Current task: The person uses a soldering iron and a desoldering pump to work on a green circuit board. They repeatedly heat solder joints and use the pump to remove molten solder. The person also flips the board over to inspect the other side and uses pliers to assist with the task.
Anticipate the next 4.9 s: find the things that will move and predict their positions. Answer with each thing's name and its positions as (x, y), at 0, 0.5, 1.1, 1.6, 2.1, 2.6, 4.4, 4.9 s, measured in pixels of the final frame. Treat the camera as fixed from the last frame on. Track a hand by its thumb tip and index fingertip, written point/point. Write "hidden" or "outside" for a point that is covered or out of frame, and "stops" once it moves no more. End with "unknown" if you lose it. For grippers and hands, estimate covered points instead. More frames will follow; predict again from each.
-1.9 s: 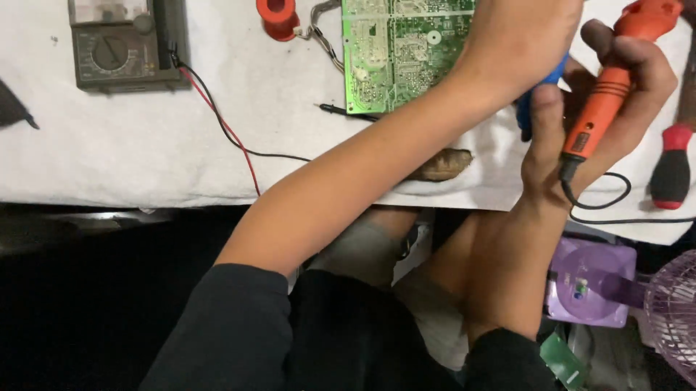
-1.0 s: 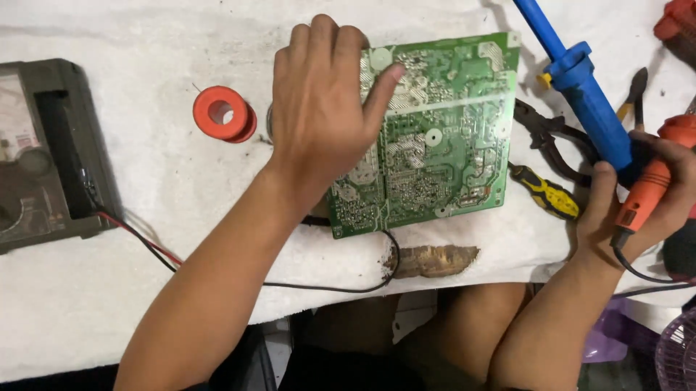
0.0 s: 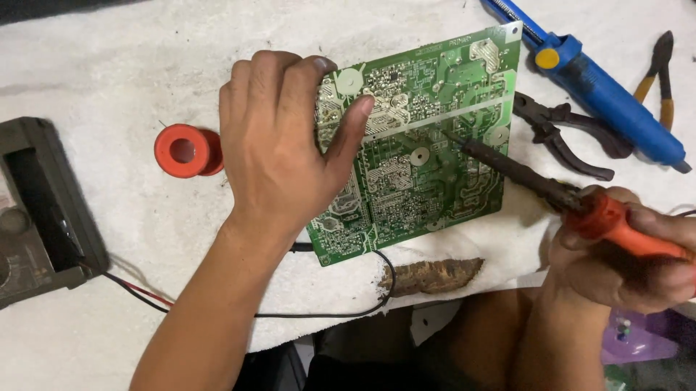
green and brown circuit board: (407, 149) (414, 149) (411, 149) (404, 148) (424, 176) (432, 294) (335, 278) (339, 275)
orange soldering iron: (598, 217) (564, 234) (559, 242) (539, 251) outside outside hidden hidden
left hand: (367, 93)/(325, 71) (372, 99)/(330, 72) (369, 95)/(329, 70) (363, 89)/(319, 65) (367, 119)/(345, 97) outside (188, 339)/(143, 281) (209, 338)/(154, 287)
right hand: (682, 279)/(643, 233) (628, 268)/(597, 242) (613, 268)/(588, 246) (593, 292)/(576, 263) outside outside unknown

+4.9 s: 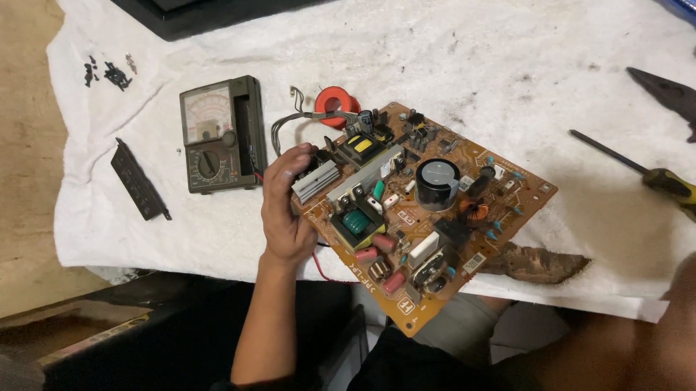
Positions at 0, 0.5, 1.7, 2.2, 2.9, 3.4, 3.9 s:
green and brown circuit board: (420, 211) (421, 212) (478, 205) (478, 205) (478, 205) (467, 193) (459, 162)
orange soldering iron: hidden hidden outside outside (554, 163) (582, 180) (546, 151)
red solder spool: (336, 106) (336, 106) (343, 102) (449, 141) (457, 189) (396, 131) (382, 122)
left hand: (322, 210)/(302, 164) (329, 213)/(316, 163) (373, 135)/(333, 102) (465, 153)/(476, 145) (482, 201)/(492, 179) (400, 120)/(409, 121) (378, 114)/(392, 101)

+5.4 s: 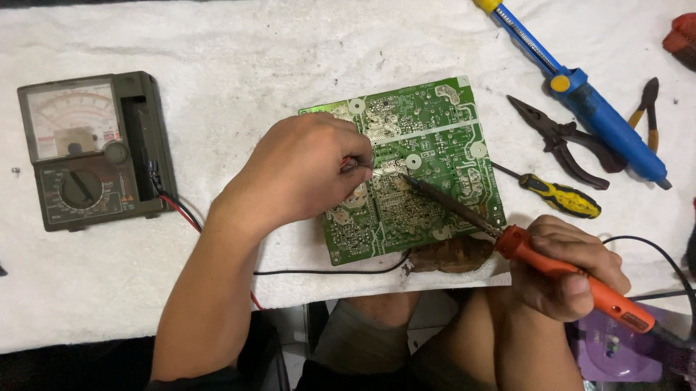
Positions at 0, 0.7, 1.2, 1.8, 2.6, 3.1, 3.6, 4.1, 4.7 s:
green and brown circuit board: (400, 172) (400, 172) (400, 172) (400, 172) (400, 172) (400, 172) (400, 172) (400, 172) (411, 181)
orange soldering iron: (522, 245) (527, 238) (526, 238) (529, 240) (523, 243) (522, 244) (524, 245) (551, 247) outside
red solder spool: (348, 165) (349, 165) hidden hidden hidden hidden hidden hidden (256, 109)
left hand: (364, 172)/(362, 179) (370, 174)/(367, 176) (372, 174)/(373, 175) (372, 173)/(368, 178) (369, 175)/(367, 183) (374, 172)/(367, 184) (350, 131)/(352, 144) (296, 74)/(267, 49) (374, 104)/(354, 105)
right hand: (579, 277)/(547, 248) (596, 269)/(557, 238) (600, 269)/(554, 241) (601, 273)/(555, 240) (594, 275)/(548, 245) (594, 277)/(548, 246) (592, 279)/(548, 247) (628, 283)/(582, 253) (667, 159)/outside

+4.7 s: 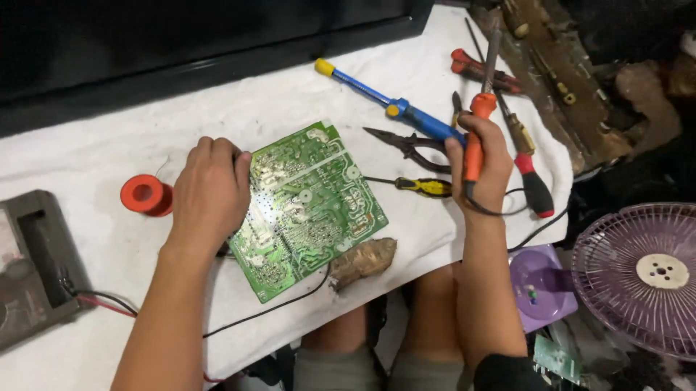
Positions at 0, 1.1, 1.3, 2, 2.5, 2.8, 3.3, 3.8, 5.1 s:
green and brown circuit board: (301, 209) (298, 197) (298, 197) (298, 197) (298, 197) (300, 195) (298, 169) stops
orange soldering iron: (483, 106) (507, 253) outside (413, 178) (392, 158) (409, 156) (442, 124) (421, 143) (394, 167)
blue desoldering pump: (405, 112) (353, 374) outside (149, 177) (170, 133) (235, 155) (228, 99) (189, 101) (189, 107)
yellow and black screwdriver: (419, 186) (419, 186) (419, 186) (419, 186) (419, 186) (389, 179) (402, 167) (396, 147) (396, 147)
left hand: (248, 159)/(236, 165) outside/(356, 361) outside/(348, 370) (221, 203)/(185, 165) (161, 118)/(179, 116) (249, 191)/(222, 159) (246, 145)/(222, 107) (142, 80)/(150, 66) (141, 106)/(176, 97)
right hand: (447, 140)/(461, 120) (570, 323)/(511, 272) outside (454, 184)/(423, 168) (420, 187)/(408, 165) (422, 189)/(414, 164) (408, 169)/(430, 125) (457, 150)/(435, 134) (418, 164)/(406, 160)

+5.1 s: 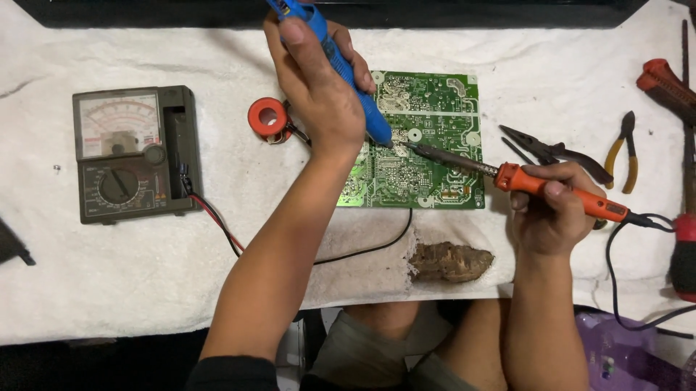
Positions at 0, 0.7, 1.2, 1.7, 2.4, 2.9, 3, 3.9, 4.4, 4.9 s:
orange soldering iron: (515, 179) (518, 166) (521, 166) (519, 169) stops
blue desoldering pump: (321, 43) (326, 44) (323, 45) (325, 44) (326, 39) (322, 48) (325, 50) (350, 50) stops
left hand: (291, 27)/(322, 27) (288, 23)/(323, 29) (285, 30)/(317, 11) (284, 29)/(319, 6) (288, 25)/(321, 5) (275, 33)/outside (281, 39)/(316, 1) (343, 57)/(347, 15) (338, 58)/(346, 16) (330, 55)/(341, 12)
right hand: (550, 186)/(534, 176) (557, 168)/(537, 160) (556, 167)/(537, 161) (554, 174)/(536, 162) stops

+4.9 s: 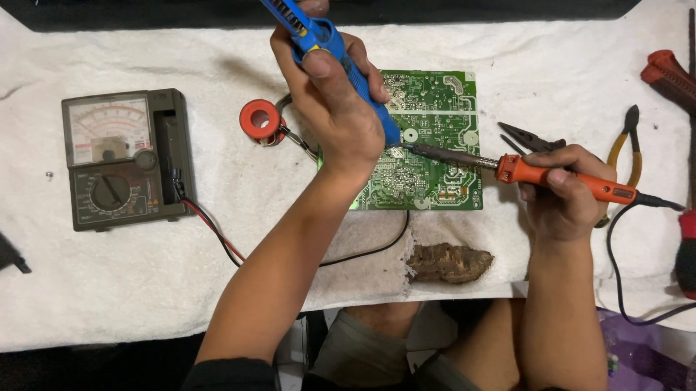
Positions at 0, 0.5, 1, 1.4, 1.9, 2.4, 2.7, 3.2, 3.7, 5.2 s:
green and brown circuit board: (405, 140) (405, 140) (405, 140) (405, 140) (405, 140) (405, 140) (405, 140) (405, 140) (404, 143) (408, 157)
orange soldering iron: (515, 169) (515, 170) (516, 171) (515, 171) (586, 163) (379, 390) (411, 386) (575, 140) (568, 150) (550, 150)
blue desoldering pump: (332, 49) (335, 56) (340, 59) (335, 49) (257, 91) outside outside (173, 51) (343, 77) (328, 95)
left hand: (313, 60)/(326, 12) (313, 65)/(326, 23) (319, 68)/(314, 17) (314, 48)/(328, 23) (317, 143)/(309, 70) outside/(384, 370) (395, 386)/(390, 341) (43, 17)/outside (370, 102)/(335, 76) (344, 119)/(329, 83)
right hand: (551, 177)/(535, 162) (553, 176)/(535, 161) (554, 179)/(539, 165) (554, 178)/(539, 163) (664, 176)/(614, 164) outside outside/(412, 390) (649, 169)/(596, 136) (642, 151)/(589, 152) (604, 137)/(593, 128)

